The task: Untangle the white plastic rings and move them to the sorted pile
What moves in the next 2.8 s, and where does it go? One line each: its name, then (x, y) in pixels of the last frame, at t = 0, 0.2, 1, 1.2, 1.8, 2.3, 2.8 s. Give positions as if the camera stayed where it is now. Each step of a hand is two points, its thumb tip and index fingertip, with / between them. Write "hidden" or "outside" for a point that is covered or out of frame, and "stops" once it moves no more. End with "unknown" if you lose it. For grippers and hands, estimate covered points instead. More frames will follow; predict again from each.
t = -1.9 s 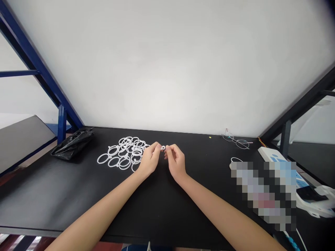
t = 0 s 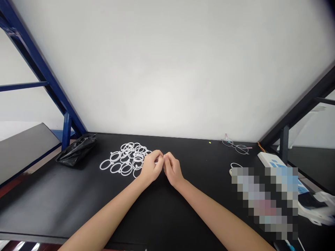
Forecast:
pile of white plastic rings: (127, 158) (127, 158) (127, 158) (132, 161) (132, 159) (165, 168) (173, 169)
left hand: (161, 156)/(163, 163) (162, 152)/(165, 152) (123, 149)/(124, 144) (127, 149)/(127, 142) (138, 157)/(138, 148) (168, 162)/(166, 153) (160, 142)/(158, 137)
right hand: (165, 156)/(165, 165) (166, 153)/(167, 162) (156, 160)/(157, 161) (150, 161)/(152, 154) (134, 162)/(138, 149) (169, 170)/(166, 154) (177, 155)/(176, 150)

